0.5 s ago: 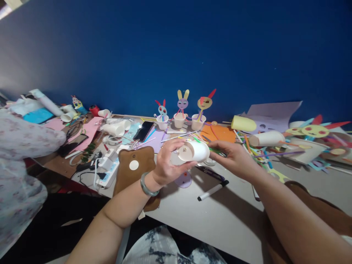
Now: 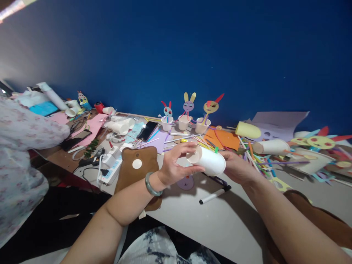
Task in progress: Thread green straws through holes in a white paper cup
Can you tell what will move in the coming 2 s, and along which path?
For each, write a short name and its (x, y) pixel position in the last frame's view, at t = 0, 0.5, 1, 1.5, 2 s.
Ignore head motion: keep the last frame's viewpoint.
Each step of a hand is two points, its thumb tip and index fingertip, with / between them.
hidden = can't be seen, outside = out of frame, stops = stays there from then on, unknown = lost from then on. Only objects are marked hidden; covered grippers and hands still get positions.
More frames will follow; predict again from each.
white paper cup: (208, 161) (198, 149) (193, 154) (202, 159) (202, 160)
green and yellow straw bundle: (217, 150) (217, 153) (216, 165) (222, 176) (222, 178)
left hand: (203, 172)/(195, 152) (190, 147)/(189, 141) (186, 144)/(189, 142) (194, 151)/(198, 149) (196, 152)/(199, 151)
right hand: (209, 165)/(210, 166) (209, 154)/(210, 160) (217, 167)/(214, 158) (211, 165)/(205, 160) (212, 163)/(206, 162)

